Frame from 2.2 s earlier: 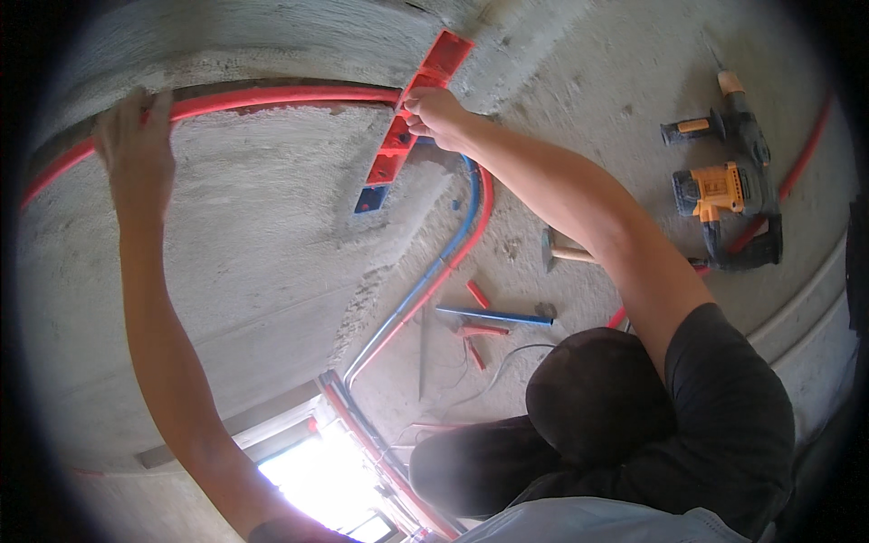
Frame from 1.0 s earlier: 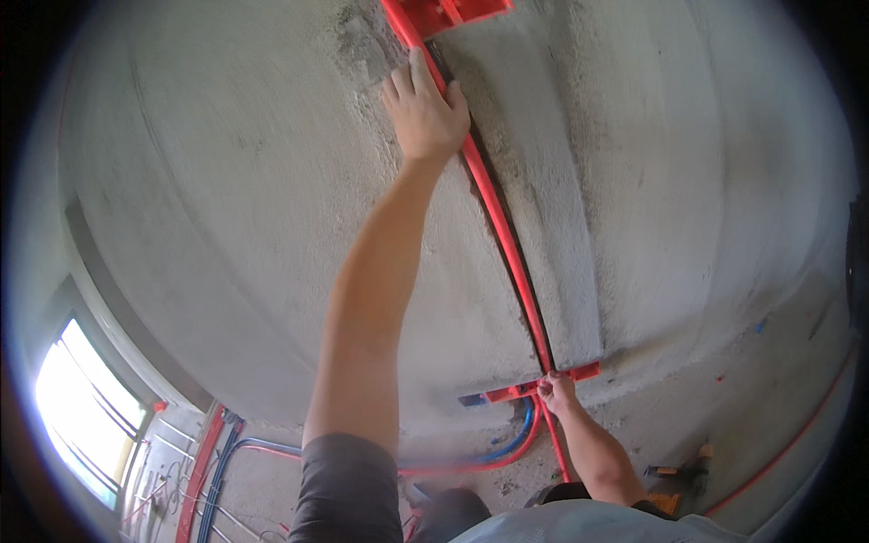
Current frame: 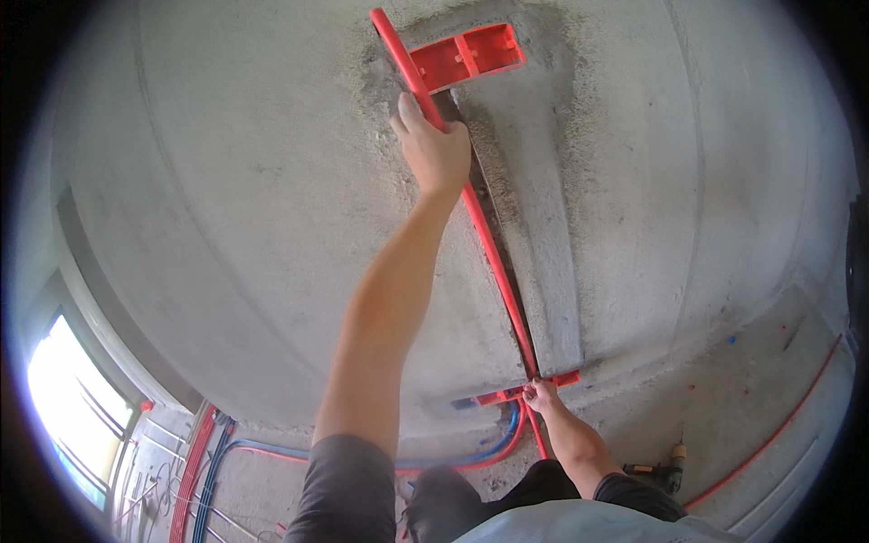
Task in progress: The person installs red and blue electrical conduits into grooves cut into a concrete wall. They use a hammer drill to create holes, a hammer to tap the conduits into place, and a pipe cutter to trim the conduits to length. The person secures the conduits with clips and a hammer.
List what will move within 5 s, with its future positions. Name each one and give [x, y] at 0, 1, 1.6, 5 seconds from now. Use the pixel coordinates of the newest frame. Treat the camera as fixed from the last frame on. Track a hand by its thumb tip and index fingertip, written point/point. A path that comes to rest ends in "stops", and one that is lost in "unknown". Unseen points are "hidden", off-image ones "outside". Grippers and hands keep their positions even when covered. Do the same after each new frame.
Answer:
long red conduit: [472, 204] [489, 242] [502, 239] [412, 233]
left hand: [448, 123]/[412, 93] [485, 203]/[456, 177] [498, 196]/[477, 182] [423, 124]/[427, 105]
right hand: [535, 376]/[533, 378] [528, 271]/[532, 266] [452, 123]/[472, 120] [581, 460]/[597, 445]

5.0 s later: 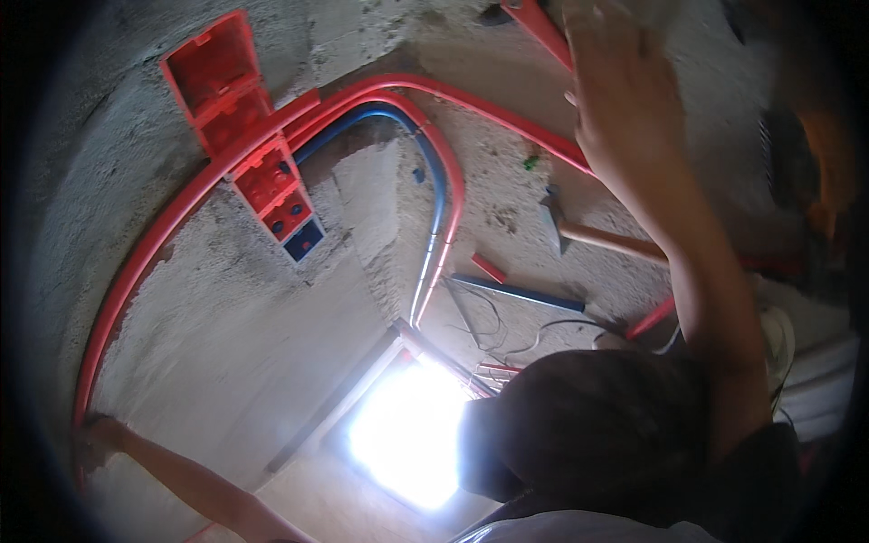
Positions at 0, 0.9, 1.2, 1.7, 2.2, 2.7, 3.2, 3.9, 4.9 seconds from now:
long red conduit: [129, 278] [145, 260] [153, 282] [161, 297] [175, 282] [138, 284] [135, 299] [135, 300] [299, 381]
red pipe cutter: [554, 38] [572, 4] [386, 53] [245, 113] [304, 145] [273, 227] [252, 218] [254, 209] [443, 308]
right hand: [592, 80]/[585, 6] [616, 18]/outside [369, 155]/[353, 105] [252, 200]/[254, 187] [277, 216]/[307, 198] [296, 298]/[320, 289] [284, 296]/[295, 292] [275, 283]/[293, 282] [445, 354]/[462, 310]

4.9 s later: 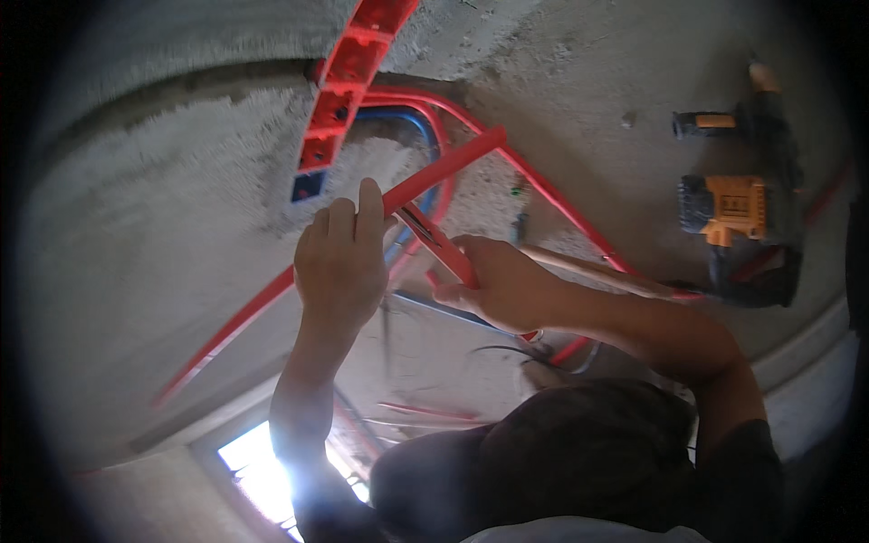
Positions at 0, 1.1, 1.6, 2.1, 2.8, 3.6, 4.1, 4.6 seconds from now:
long red conduit: [288, 280] [366, 395] [371, 396] [387, 381] [424, 416] [154, 239] hidden hidden
red pipe cutter: [448, 254] [485, 322] [492, 320] [498, 299] [518, 305] [574, 339] hidden hidden
short red conduit offcut: hidden hidden hidden hidden [475, 305] [456, 307] stops
left hand: [379, 221]/[363, 188] [417, 339]/[400, 322] [428, 335]/[407, 320] [444, 313]/[431, 298] [490, 309]/[486, 307] [534, 239]/[535, 226] unknown
right hand: [437, 294]/[452, 269] [462, 376]/[464, 319] [472, 371]/[476, 319] [485, 343]/[488, 299] [507, 329]/[528, 324] [309, 299]/[297, 270] [181, 130]/[184, 98] [177, 128]/[184, 93]

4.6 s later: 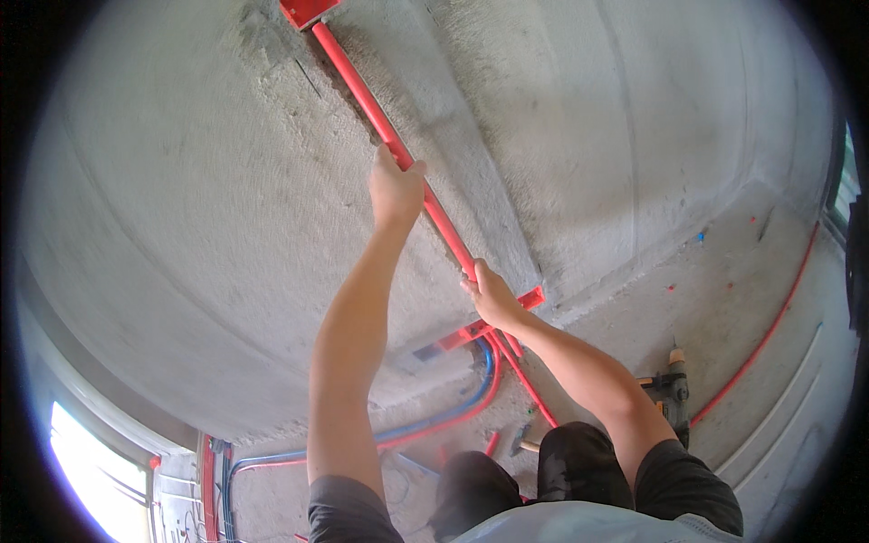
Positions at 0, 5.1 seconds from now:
long red conduit: [414, 176] [432, 187]
left hand: [420, 163]/[402, 159] [268, 15]/[266, 7]
right hand: [463, 282]/[473, 272] [498, 315]/[497, 316]

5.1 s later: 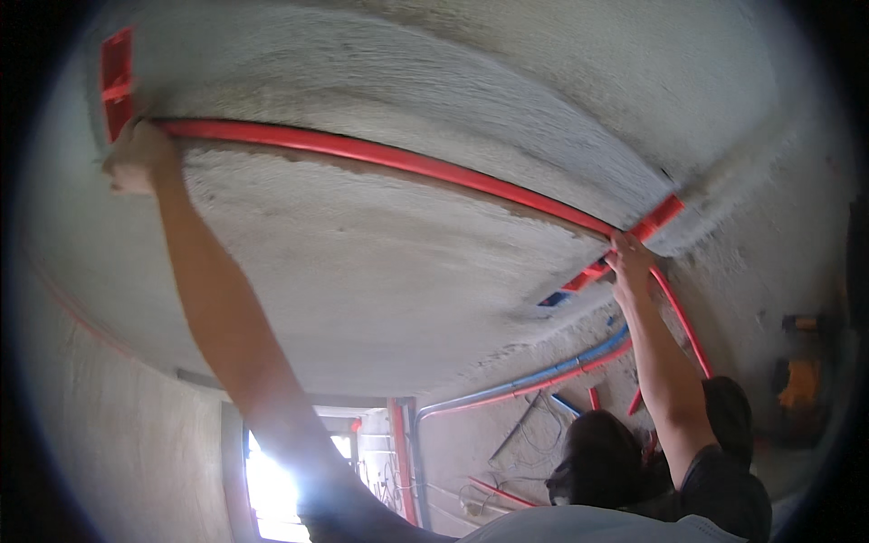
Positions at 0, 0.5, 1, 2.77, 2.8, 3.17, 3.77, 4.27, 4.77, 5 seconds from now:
long red conduit: [401, 159] [401, 171] [403, 159] [389, 151] [395, 147] [362, 160] [433, 164] stops
wooden-handled hammer: hidden hidden hidden hidden hidden hidden [665, 402] [665, 402] [665, 402] [691, 385]
right hand: [617, 233]/[618, 230] [601, 240]/[598, 247] [602, 240]/[602, 230] [615, 243]/[614, 241] [624, 241]/[622, 239] [608, 244]/[606, 243] [675, 335]/[683, 335] [710, 402]/[708, 404] [667, 423]/[668, 406] [720, 400]/[717, 381]

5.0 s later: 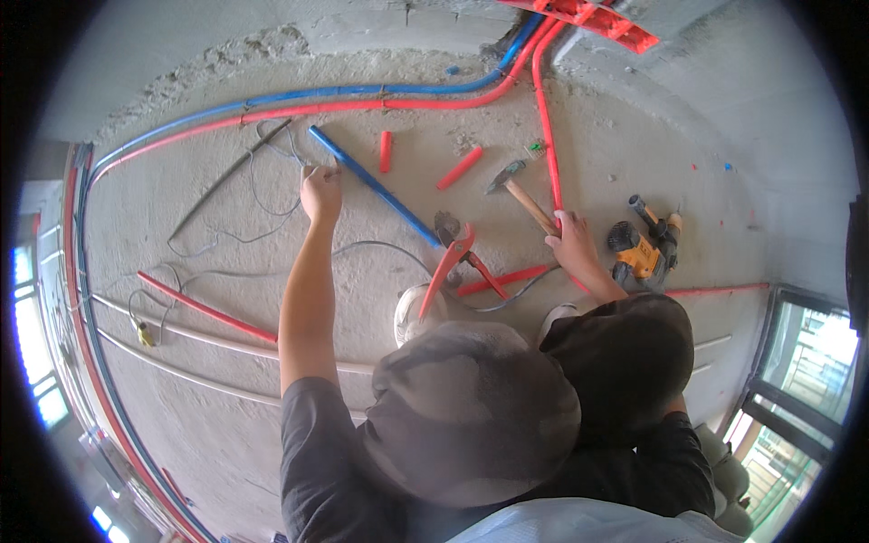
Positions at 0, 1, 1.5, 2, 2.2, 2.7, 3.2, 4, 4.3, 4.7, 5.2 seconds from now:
wooden-handled hammer: [527, 202] [507, 195] [515, 195] [641, 112] [721, 53] [752, 13] outside hidden outside hidden [737, 13]
right hand: [551, 237]/[556, 215] [510, 237]/[512, 239] [528, 229]/[513, 237] [626, 148]/[627, 148] [712, 51]/[717, 51] unknown

